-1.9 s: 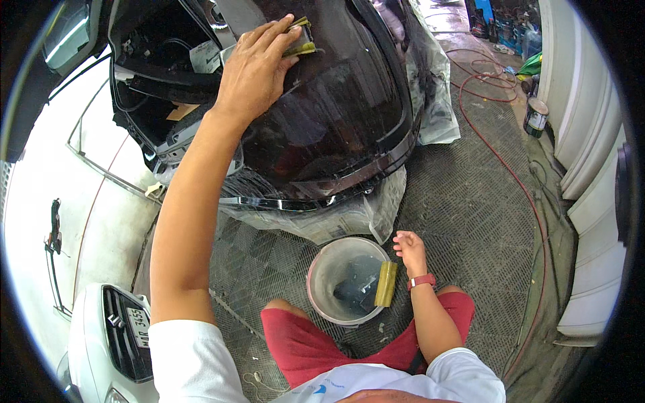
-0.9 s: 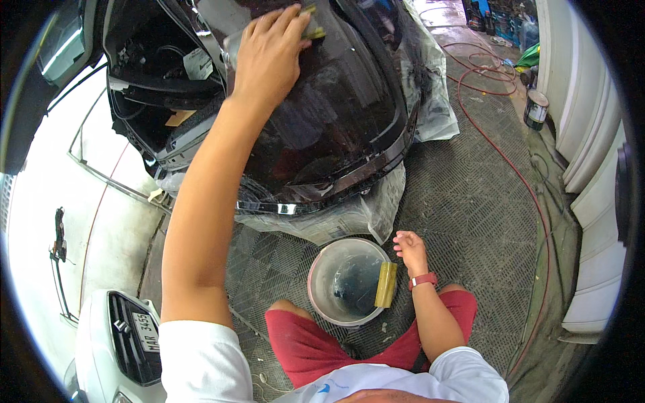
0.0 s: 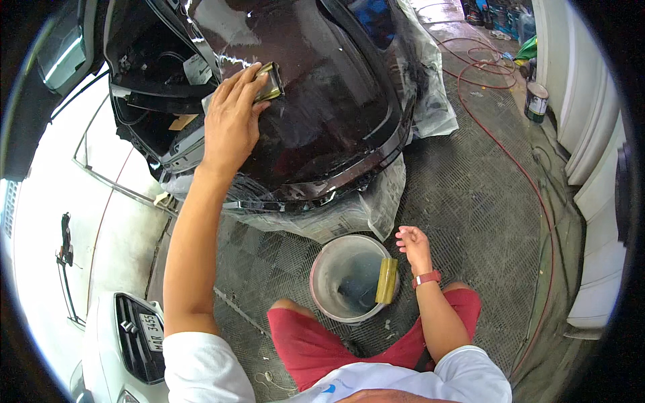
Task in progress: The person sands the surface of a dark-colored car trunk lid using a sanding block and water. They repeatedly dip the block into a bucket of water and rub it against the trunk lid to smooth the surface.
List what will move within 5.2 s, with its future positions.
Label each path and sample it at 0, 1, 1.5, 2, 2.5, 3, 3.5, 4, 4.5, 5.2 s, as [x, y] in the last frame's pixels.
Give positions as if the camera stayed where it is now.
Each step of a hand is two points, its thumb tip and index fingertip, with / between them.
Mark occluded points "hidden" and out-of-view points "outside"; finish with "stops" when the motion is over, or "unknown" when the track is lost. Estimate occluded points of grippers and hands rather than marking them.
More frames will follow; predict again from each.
yellow sanding block wrapped in sandpaper: [264, 83] [230, 64] [238, 62] [256, 70] [279, 61] [290, 37] [290, 23] [290, 39] [279, 59] [252, 36]
left hand: [267, 85]/[270, 59] [223, 87]/[229, 58] [232, 87]/[234, 60] [250, 84]/[253, 59] [274, 75]/[282, 47] [288, 55]/[297, 30] [284, 44]/[291, 20] [280, 53]/[288, 27] [274, 70]/[281, 42] [246, 61]/[251, 34]

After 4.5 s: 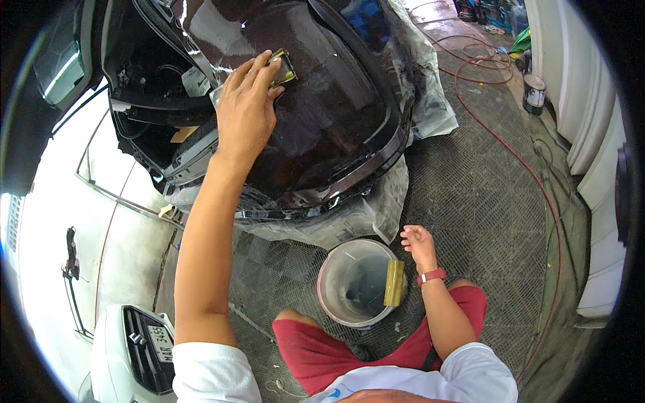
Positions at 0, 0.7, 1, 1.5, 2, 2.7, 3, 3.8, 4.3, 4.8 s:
yellow sanding block wrapped in sandpaper: [278, 69] [251, 47] [232, 70] [314, 227] [361, 285] [390, 288] [346, 278] [257, 123] [248, 95] [267, 61]
left hand: [274, 79]/[280, 51] [246, 72]/[249, 45] [230, 90]/[233, 63] [319, 236]/[312, 216] [340, 280]/[359, 275] [353, 282]/[361, 284] [354, 274]/[365, 269] [360, 283]/[355, 284] stops
right hand: [406, 228]/[403, 229] [405, 229]/[402, 229] [410, 227]/[407, 228] [408, 230]/[406, 227] [349, 284]/[364, 265] [383, 273]/[387, 273] [341, 281]/[347, 273] [251, 132]/[237, 104] [261, 112]/[236, 94] [273, 87]/[247, 68]

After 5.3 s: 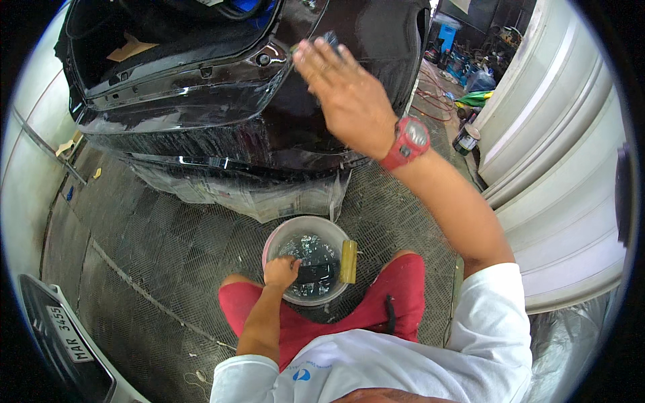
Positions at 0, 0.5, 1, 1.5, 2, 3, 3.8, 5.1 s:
yellow sanding block wrapped in sandpaper: [321, 50] [352, 3] [330, 56] [390, 25] [395, 39] [401, 19] [377, 29] [387, 86]
right hand: [321, 82]/[305, 49] [330, 32]/outside [313, 85]/[314, 46] [365, 43]/[374, 16] [388, 48]/[403, 25] [385, 24]/[404, 4] [356, 42]/[363, 12] [359, 119]/[329, 102]

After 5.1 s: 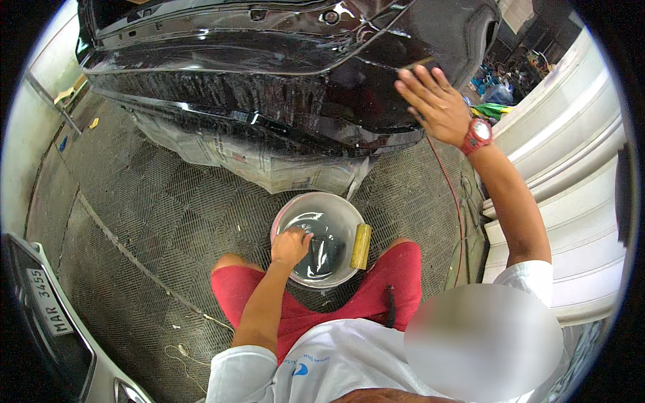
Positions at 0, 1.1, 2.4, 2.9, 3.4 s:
yellow sanding block wrapped in sandpaper: [419, 77] [327, 252] stops
round plastic bucket: [317, 240] [317, 240] [335, 236] [363, 225] [362, 230]
left hand: [311, 236]/[303, 237] [323, 236]/[327, 225] [403, 157]/[393, 132] [365, 80]/[399, 58] [427, 81]/[454, 64]
right hand: [405, 104]/[383, 78] [370, 221]/[377, 209] [350, 216]/[349, 207] [374, 196]/[379, 195] [377, 201]/[377, 200]

